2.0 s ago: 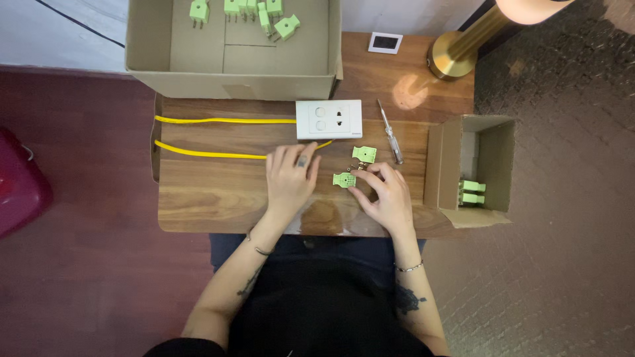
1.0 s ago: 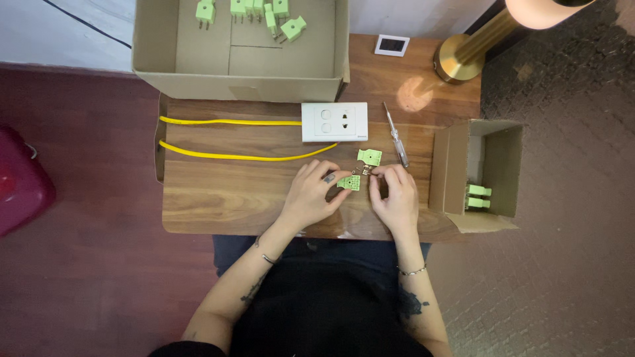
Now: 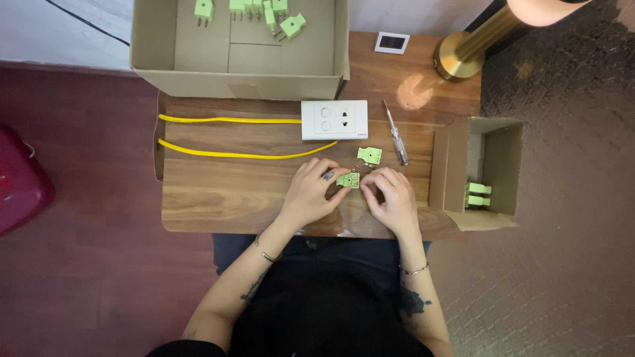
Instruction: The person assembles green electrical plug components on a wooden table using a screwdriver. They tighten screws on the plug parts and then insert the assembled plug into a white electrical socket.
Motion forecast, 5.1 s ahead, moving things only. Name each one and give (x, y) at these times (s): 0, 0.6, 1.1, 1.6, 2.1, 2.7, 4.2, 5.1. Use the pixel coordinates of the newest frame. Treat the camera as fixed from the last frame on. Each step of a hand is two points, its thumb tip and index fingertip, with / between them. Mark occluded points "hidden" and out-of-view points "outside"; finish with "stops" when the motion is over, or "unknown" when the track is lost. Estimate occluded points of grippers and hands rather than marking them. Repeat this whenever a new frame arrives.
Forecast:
green plug cover: (369, 155) (369, 155) (369, 155) (369, 155) (369, 155) (367, 154) (367, 165) (350, 181)
metal plug pin: (367, 166) (367, 166) (370, 166) (370, 167) (361, 177) (362, 178) hidden hidden
right hand: (363, 187)/(363, 185) (363, 184)/(363, 181) (379, 169)/(380, 166) (377, 172)/(378, 171) (367, 178)/(367, 178) (372, 166)/(373, 152) (366, 175)/(372, 158) (351, 189)/(353, 175)

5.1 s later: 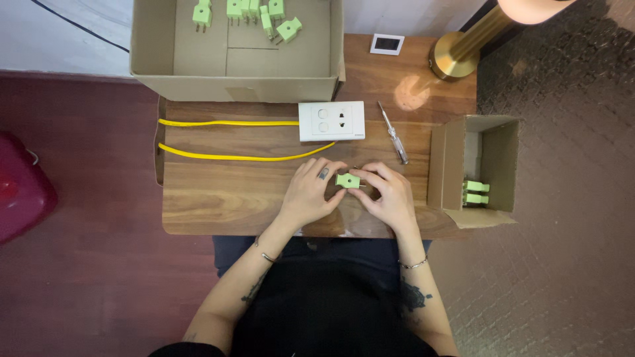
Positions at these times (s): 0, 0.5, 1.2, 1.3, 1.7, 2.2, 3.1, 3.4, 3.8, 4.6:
left hand: (343, 194)/(345, 168) (345, 194)/(345, 173) (345, 185)/(345, 176) (343, 188)/(345, 176) (343, 192)/(348, 176) (330, 172)/(335, 167) (346, 184)/(347, 180) (348, 182)/(350, 177) (347, 186)/(348, 178) (343, 188)/(347, 181)

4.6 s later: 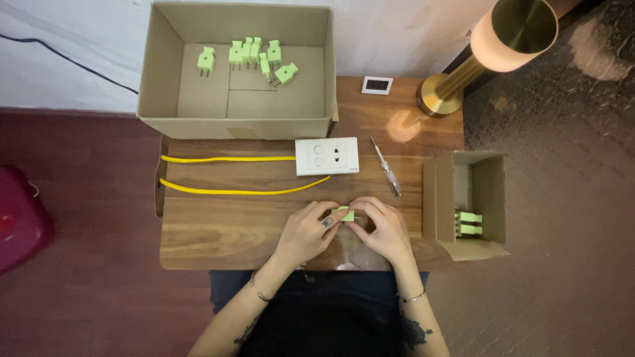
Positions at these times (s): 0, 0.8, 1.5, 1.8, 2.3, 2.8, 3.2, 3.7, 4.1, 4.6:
green plug body: (346, 214) (340, 196) (339, 192) (338, 192) (341, 197) (341, 198) (340, 194) stops
clear-handled screwdriver: (386, 167) (386, 167) (386, 167) (386, 167) (386, 167) (386, 167) (384, 167) (387, 178) (380, 213) (365, 217)
left hand: (337, 223)/(341, 217) (338, 206)/(337, 196) (336, 200)/(335, 193) (336, 200)/(335, 193) (340, 208)/(341, 200) (340, 208)/(341, 198) (340, 203)/(339, 194) (335, 200)/(334, 193) stops
right hand: (347, 223)/(349, 211) (363, 204)/(360, 197) (351, 201)/(349, 200) (354, 196)/(352, 196) (347, 201)/(345, 202) (350, 201)/(348, 200) (386, 184)/(392, 178) (389, 189)/(398, 191) (386, 225)/(389, 218) (372, 230)/(372, 223)

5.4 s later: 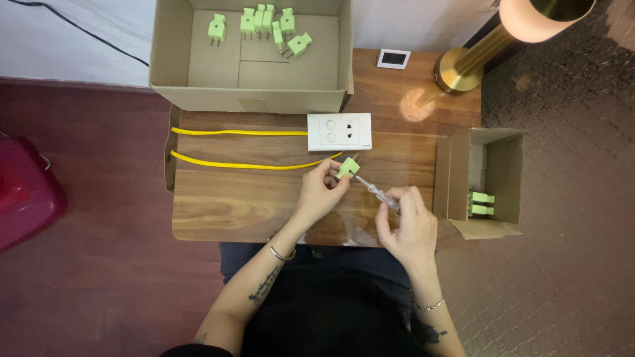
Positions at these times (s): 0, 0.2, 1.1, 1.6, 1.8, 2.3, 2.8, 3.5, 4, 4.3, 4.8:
right hand: (384, 205)/(386, 196) (383, 201)/(386, 191) (381, 200)/(383, 191) (379, 194)/(385, 181) (381, 197)/(387, 191) (382, 201)/(386, 194) (378, 194)/(385, 184) (381, 194)/(380, 190) (381, 199)/(387, 194) (378, 193)/(384, 193) (377, 197)/(380, 192)

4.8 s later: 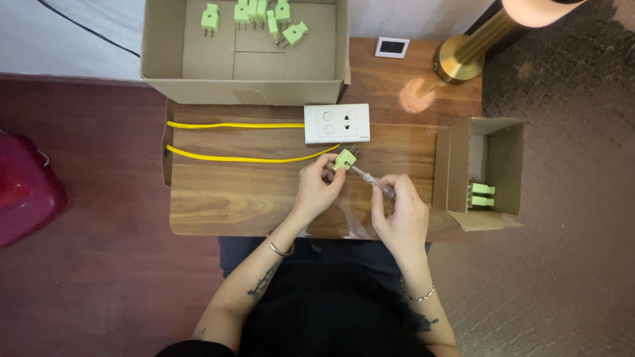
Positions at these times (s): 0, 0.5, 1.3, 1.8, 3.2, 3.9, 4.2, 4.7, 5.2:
clear-handled screwdriver: (370, 179) (371, 181) (371, 184) (370, 183) (369, 180) (370, 181) (370, 178) (369, 176) (383, 177)
right hand: (376, 189)/(379, 184) (378, 188)/(385, 190) (378, 196)/(380, 188) (374, 189)/(382, 191) (374, 189)/(383, 188) (376, 190)/(378, 181) (378, 186)/(380, 182) (377, 178)/(382, 180) (396, 180)/(397, 178)

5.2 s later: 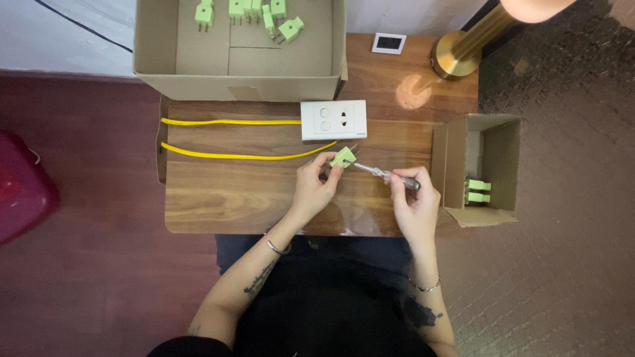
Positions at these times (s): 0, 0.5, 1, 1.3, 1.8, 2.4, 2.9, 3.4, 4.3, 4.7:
green plug body: (343, 158) (344, 158) (345, 159) (344, 162) (410, 161) hidden hidden hidden (484, 173) (484, 173)
clear-handled screwdriver: (381, 173) (397, 147) (386, 143) stops
green two-pin plug: (291, 28) (291, 28) (291, 28) (291, 28) (291, 28) (291, 28) (291, 28) (291, 28) (300, 21) (313, 22)
left hand: (338, 166)/(340, 158) (341, 166)/(341, 158) (341, 167)/(341, 159) (340, 170)/(339, 162) (410, 170)/(411, 155) (480, 165)/(490, 165) (471, 174)/(479, 173) (484, 160)/(500, 158) (292, 28)/(289, 17) (307, 32)/(299, 19)
right hand: (393, 176)/(394, 174) (395, 159)/(405, 158) (385, 156)/(394, 152) (388, 155)/(398, 151) (392, 161)/(400, 144) (398, 152)/(401, 147) (399, 151)/(401, 149) (399, 150)/(401, 149) (406, 152)/(403, 150) (405, 154)/(402, 152)

